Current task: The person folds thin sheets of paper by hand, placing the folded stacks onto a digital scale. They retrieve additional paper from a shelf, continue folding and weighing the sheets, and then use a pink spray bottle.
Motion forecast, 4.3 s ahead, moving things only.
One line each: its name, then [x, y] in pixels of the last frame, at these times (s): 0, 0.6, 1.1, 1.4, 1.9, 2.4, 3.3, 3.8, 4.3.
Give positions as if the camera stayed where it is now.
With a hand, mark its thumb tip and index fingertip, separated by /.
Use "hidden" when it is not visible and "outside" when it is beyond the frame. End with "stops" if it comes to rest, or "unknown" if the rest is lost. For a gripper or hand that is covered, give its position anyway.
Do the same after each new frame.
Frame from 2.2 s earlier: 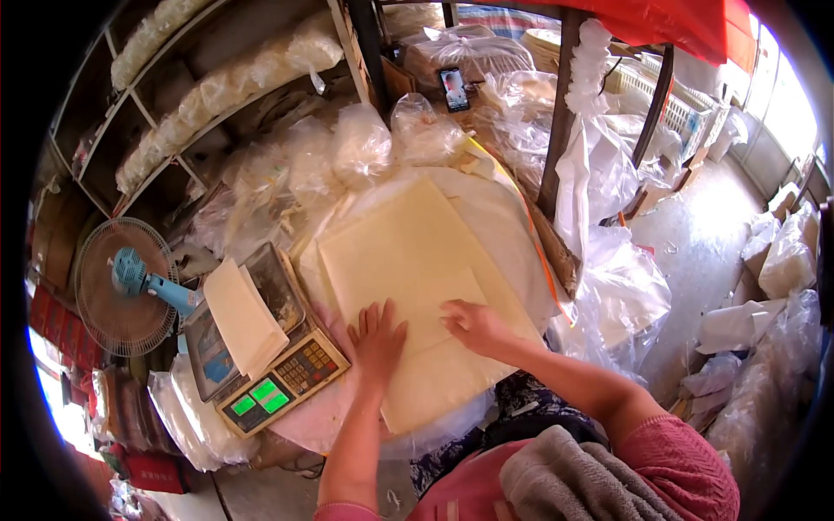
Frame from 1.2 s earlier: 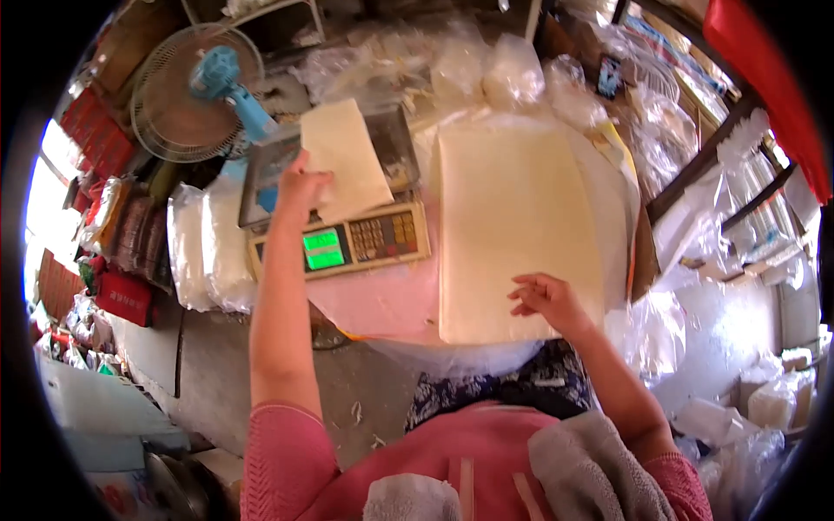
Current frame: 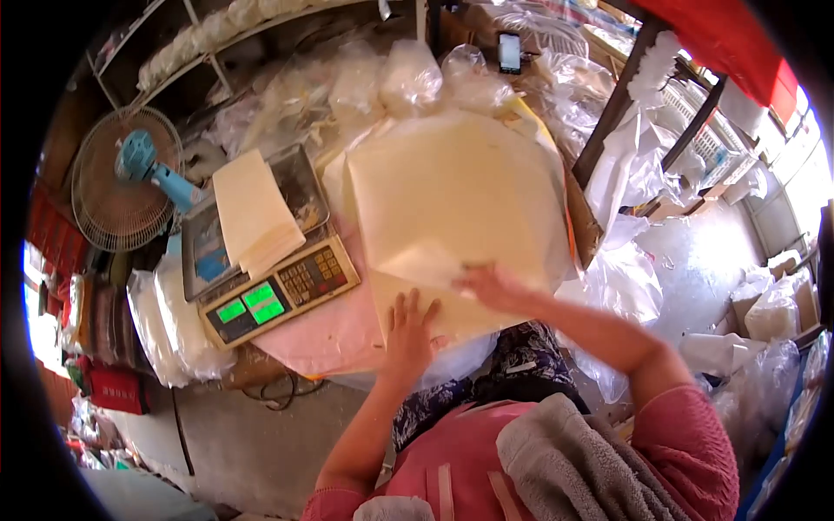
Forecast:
thin cream paper sheet: [450, 208] [470, 187] [466, 241] [453, 209] [447, 213] [445, 232] [444, 235] [443, 215] [441, 207]
left hand: [444, 339]/[435, 302] [425, 317]/[394, 280] [384, 293]/[382, 289] [417, 271]/[399, 243] [433, 298]/[424, 268] [386, 269]/[346, 244] [407, 291]/[396, 264] [433, 251]/[414, 222] [435, 248]/[416, 222]
right hand: [462, 281]/[454, 269] [497, 295]/[482, 281] [564, 277]/[550, 262] [525, 238]/[525, 228] [493, 264]/[490, 238] [483, 267]/[458, 243] [501, 287]/[490, 245] [478, 229]/[476, 199] [493, 68]/[511, 59]

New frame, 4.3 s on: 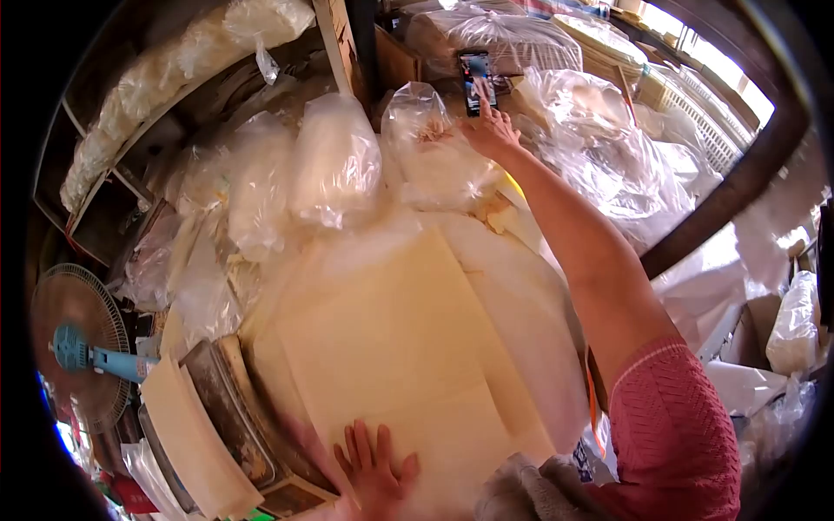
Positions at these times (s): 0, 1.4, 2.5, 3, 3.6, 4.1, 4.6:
thin cream paper sheet: [410, 430] [422, 452] [192, 447] stops
thin cream paper sheet: hidden hidden [416, 497] [417, 491] outside [411, 428] [430, 509]
left hand: [413, 461]/[383, 433] [424, 508]/[390, 480] outside/[190, 513] outside outside/[408, 503] stops
right hand: [458, 123]/[483, 98] [454, 482]/[464, 466] outside [431, 514]/[426, 517] unknown

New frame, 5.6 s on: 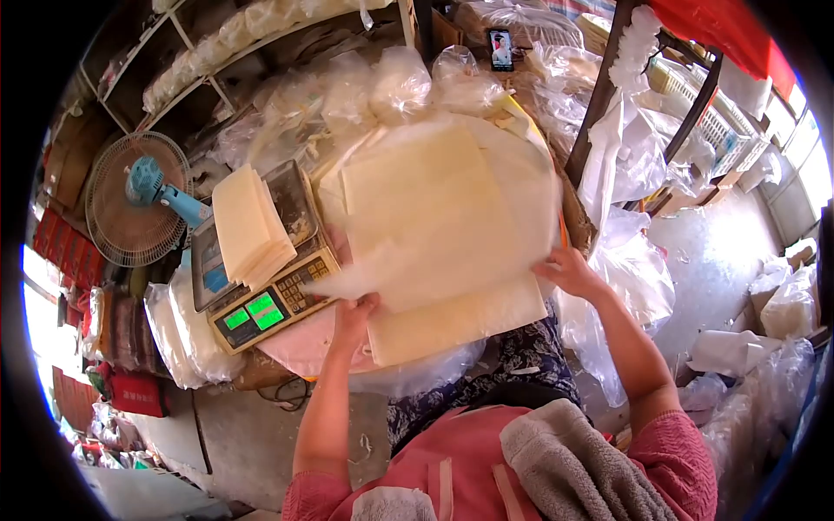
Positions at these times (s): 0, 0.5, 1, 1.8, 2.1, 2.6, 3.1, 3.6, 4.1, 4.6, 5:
thin cream paper sheet: [443, 228] [437, 220] [434, 217] [432, 266] [435, 266] [429, 256] [442, 248] [435, 253] [310, 224] [255, 220] [248, 221]
left hand: [374, 297]/[374, 291] [424, 300]/[406, 267] [413, 299]/[410, 267] [387, 302]/[354, 267] [397, 305]/[386, 278] [426, 310]/[406, 268] [394, 252]/[369, 235] [419, 260]/[400, 236] [306, 268]/[269, 235] [260, 239]/[246, 218] [260, 270]/[237, 246]
right hand: [538, 269]/[536, 258] [508, 231]/[516, 228] [475, 274]/[468, 257] [511, 296]/[475, 289] [492, 274]/[497, 275] [471, 281]/[464, 230] [489, 241]/[506, 244] [472, 237]/[478, 206] [388, 276]/[394, 238] [428, 312]/[421, 298] [409, 352]/[402, 344]

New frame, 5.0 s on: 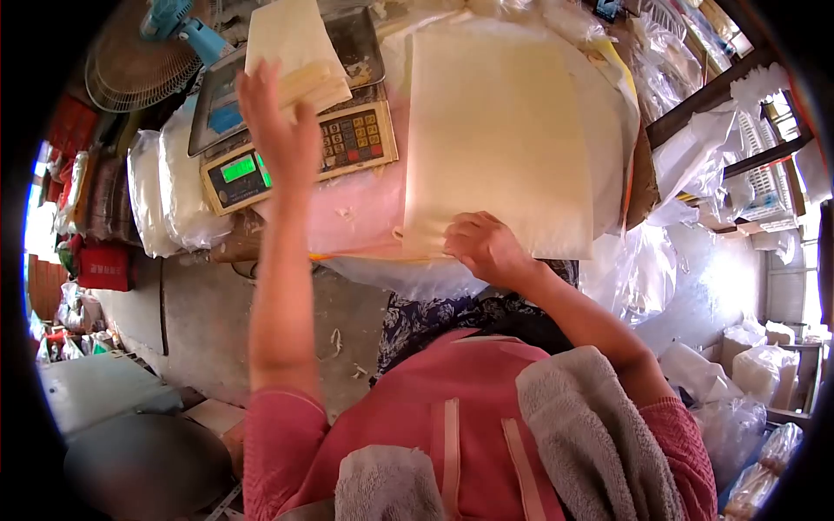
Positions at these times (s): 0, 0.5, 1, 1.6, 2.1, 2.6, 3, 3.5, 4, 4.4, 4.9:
thin cream paper sheet: [495, 146] [507, 140] [510, 136] [554, 89] outside [584, 127] [538, 152] [533, 126] [527, 124] [559, 120] [517, 157]
left hand: [304, 99]/[285, 61] [427, 227]/[400, 207] [423, 235]/[406, 200] [472, 210]/[460, 175] [485, 151]/[468, 118] [466, 179]/[460, 140] [435, 192]/[437, 189] [489, 204]/[476, 156] [488, 213]/[476, 165] [459, 170]/[472, 149] [448, 209]/[441, 179]
right hand: [454, 252]/[450, 239] [453, 231]/[456, 228] [501, 170]/[486, 172] [585, 87]/[587, 86] unknown

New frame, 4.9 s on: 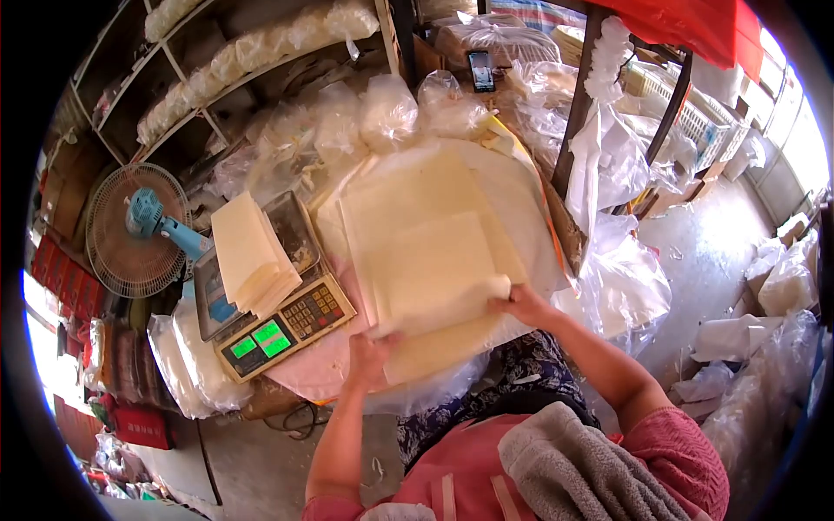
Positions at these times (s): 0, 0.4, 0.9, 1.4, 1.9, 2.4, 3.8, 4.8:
thin cream paper sheet: [433, 280] [428, 277] [435, 259] [434, 264] [267, 220] [255, 253] [248, 248] [248, 248]
thin cream paper sheet: hidden hidden hidden hidden [424, 267] [424, 267] [434, 251] [445, 77]
left hand: [402, 338]/[391, 317] [418, 333]/[409, 297] [407, 273]/[378, 251] [420, 278]/[393, 253] [275, 261]/[235, 232] [250, 262]/[240, 245] [407, 373]/[410, 363] [437, 285]/[416, 263]
right hand: [487, 302]/[486, 290] [471, 298]/[465, 251] [484, 258]/[497, 257] [465, 266]/[463, 239] [459, 320]/[455, 293] [458, 358]/[443, 334] [426, 352]/[424, 334] outside

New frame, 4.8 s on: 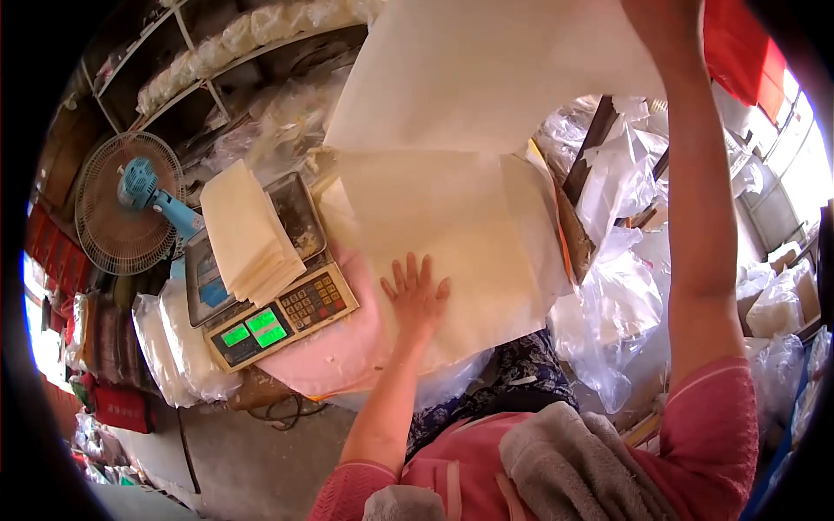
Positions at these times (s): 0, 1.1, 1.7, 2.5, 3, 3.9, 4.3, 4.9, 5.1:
thin cream paper sheet: [489, 72] [456, 246] [452, 246] [461, 246] [447, 287] [444, 281] [438, 258] [393, 258] [247, 196]
left hand: [445, 283]/[425, 258] [406, 338]/[417, 324] [391, 299]/[372, 284] [400, 319]/[400, 301] [404, 351]/[406, 323] [395, 302]/[386, 282] [426, 273]/[404, 250] [393, 297]/[356, 263] [240, 237]/[207, 205]
right hand: outside [500, 344]/[485, 335] [524, 271]/[527, 260] [464, 300]/[449, 272] [502, 324]/[491, 308] [501, 289]/[498, 268] [477, 252]/[478, 224] [443, 329]/[438, 292] [480, 351]/[459, 304]

